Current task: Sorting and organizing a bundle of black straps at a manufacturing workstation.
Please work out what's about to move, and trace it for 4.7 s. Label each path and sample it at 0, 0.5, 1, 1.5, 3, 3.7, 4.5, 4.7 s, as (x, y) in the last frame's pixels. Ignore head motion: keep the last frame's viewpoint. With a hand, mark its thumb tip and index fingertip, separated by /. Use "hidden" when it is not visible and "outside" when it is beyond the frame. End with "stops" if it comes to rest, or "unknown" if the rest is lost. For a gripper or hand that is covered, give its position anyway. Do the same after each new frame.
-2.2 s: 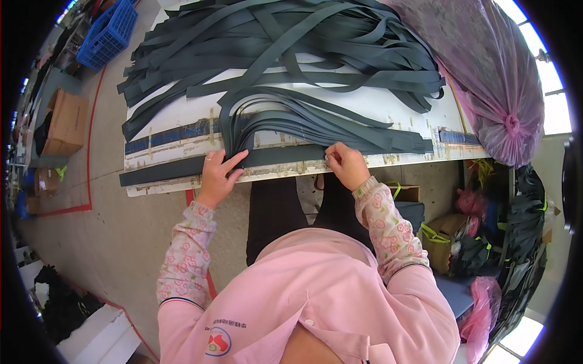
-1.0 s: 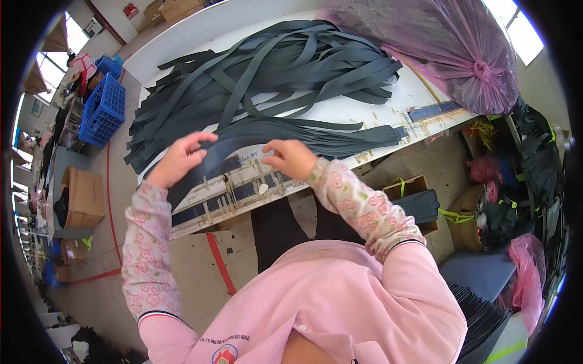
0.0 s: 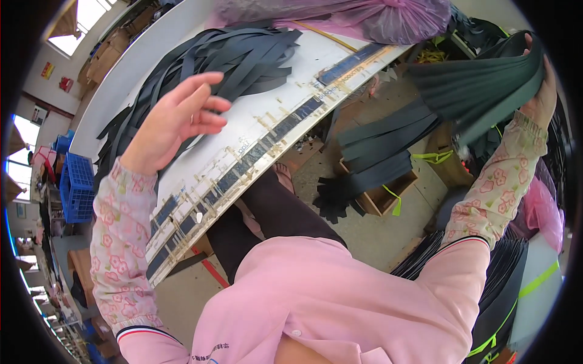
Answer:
aligned bundle of black straps: (510, 73) (389, 145) (356, 179) (307, 174) stops
loose bundle of black straps: hidden hidden hidden hidden (133, 121) (132, 123) (154, 121) (136, 118)
left hand: (203, 83)/(223, 79) (182, 170)/(196, 165) (166, 203)/(176, 200) (154, 202)/(158, 198) (135, 149)/(118, 135) (118, 149)/(118, 146) (160, 133)/(154, 122) (140, 136)/(137, 125)

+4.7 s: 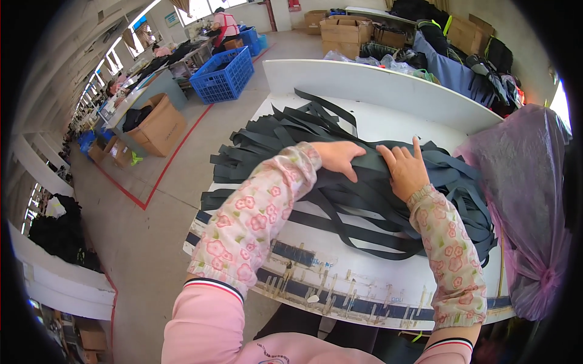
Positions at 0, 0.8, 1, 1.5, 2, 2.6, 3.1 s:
loose bundle of black straps: (369, 159) (383, 122) (399, 103) (426, 196) (380, 265) (363, 261) (359, 263)
left hand: (355, 182)/(361, 164) (319, 135)/(329, 114) (311, 127)/(319, 105) (285, 160)/(305, 139) (332, 259)/(355, 232) (344, 259)/(366, 251) (335, 260)/(337, 251)
right hand: (396, 181)/(384, 149) (433, 130)/(428, 103) (476, 113)/(468, 86) (549, 253)/(554, 228) (418, 293)/(428, 267) (365, 282)/(370, 251) (375, 284)/(379, 267)

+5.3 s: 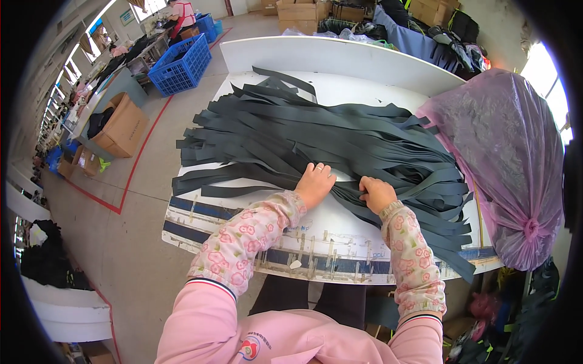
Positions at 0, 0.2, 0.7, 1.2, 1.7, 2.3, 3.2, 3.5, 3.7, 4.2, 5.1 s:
loose bundle of black straps: (346, 193) (342, 194) (343, 192) (335, 197) (330, 187) (340, 179) (351, 153) (474, 85) (536, 121) hidden (509, 323)
left hand: (325, 187)/(330, 179) (323, 190)/(330, 182) (323, 192)/(328, 187) (321, 197)/(329, 188) (323, 200)/(328, 176) (325, 195)/(348, 160) (332, 227)/(350, 214) (323, 207)/(327, 181) unknown
right hand: (363, 197)/(365, 190) (359, 198)/(362, 190) (359, 171)/(358, 166) (340, 206)/(345, 192) (335, 203)/(336, 187) (343, 192)/(340, 185) (351, 169)/(364, 154) (483, 105)/(482, 89) unknown

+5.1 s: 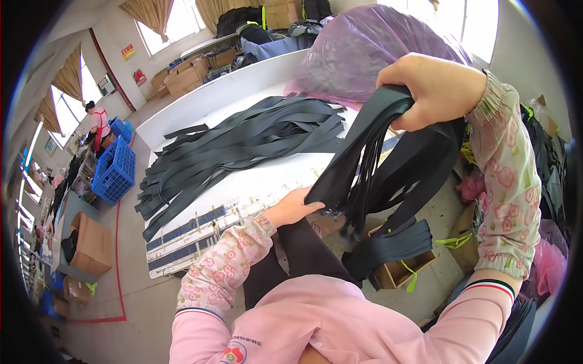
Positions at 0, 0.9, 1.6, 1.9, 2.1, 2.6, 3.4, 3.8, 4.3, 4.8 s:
loose bundle of black straps: (401, 109) (434, 99) (413, 118) (363, 190) (283, 262) (214, 276) (203, 280) (199, 277) (199, 275) (203, 279)
left hand: (324, 208)/(324, 196) (325, 207)/(327, 162) (337, 223)/(341, 203) (253, 242)/(253, 214) (210, 266)/(210, 248) (212, 295)/(199, 288) (143, 294)/(149, 275) (133, 279)/(141, 265) (131, 274)/(138, 261) (136, 271)/(145, 262)
right hand: (403, 122)/(401, 102) (428, 121)/(424, 99) (420, 147)/(408, 121) (410, 205)/(390, 171) (320, 281)/(295, 249) (225, 287)/(224, 273) (213, 287)/(214, 281) (207, 283)/(213, 281) (202, 268)/(201, 269) (194, 269)/(193, 263)

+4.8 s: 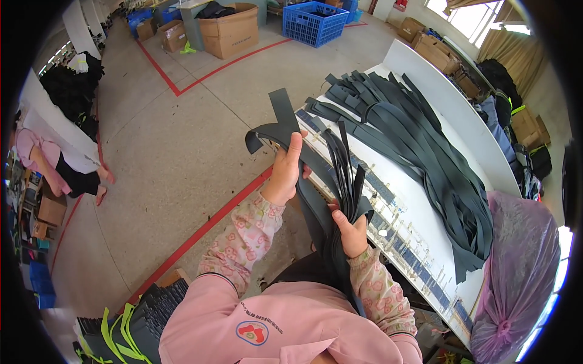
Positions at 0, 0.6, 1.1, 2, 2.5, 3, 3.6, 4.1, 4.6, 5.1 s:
loose bundle of black straps: (332, 232) (334, 239) (332, 221) (327, 232) (326, 228) (335, 207) (338, 212) (341, 202) (344, 221) (349, 227)
left hand: (293, 134)/(307, 136) (258, 130)/(271, 127) (298, 136)/(321, 122) (314, 130)/(324, 135) (316, 144)/(322, 136) (340, 149)/(343, 134) (289, 122)/(315, 102) (358, 204)/(370, 173) (360, 203)/(379, 178) (366, 205)/(387, 191)
right hand: (335, 212)/(335, 201) (342, 227)/(342, 220) (307, 187)/(328, 160) (356, 173)/(368, 155) (340, 214)/(338, 179) (313, 211)/(336, 181) (319, 212)/(332, 194) (319, 212)/(335, 190) (400, 173)/(412, 124) (379, 188)/(375, 149)

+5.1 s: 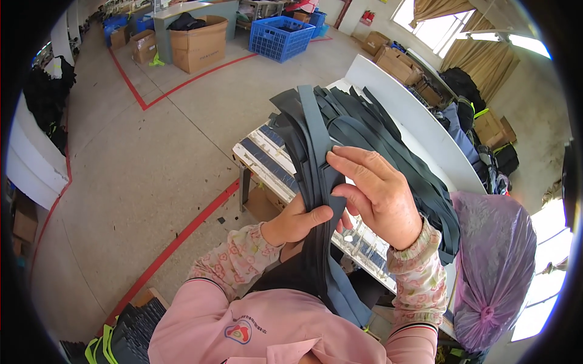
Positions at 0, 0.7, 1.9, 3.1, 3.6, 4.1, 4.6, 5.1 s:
left hand: (330, 211)/(349, 198) (324, 224)/(348, 209) (320, 199)/(352, 184) (324, 213)/(348, 198) (327, 214)/(346, 203) (319, 206)/(341, 203) (330, 217)/(360, 203) (320, 212)/(353, 205)
right hand: (341, 195)/(336, 160) (346, 212)/(352, 193) (345, 191)/(351, 179) (347, 210)/(344, 185) (354, 212)/(358, 190) (334, 213)/(335, 189) (365, 186)/(367, 152) (348, 205)/(344, 174)

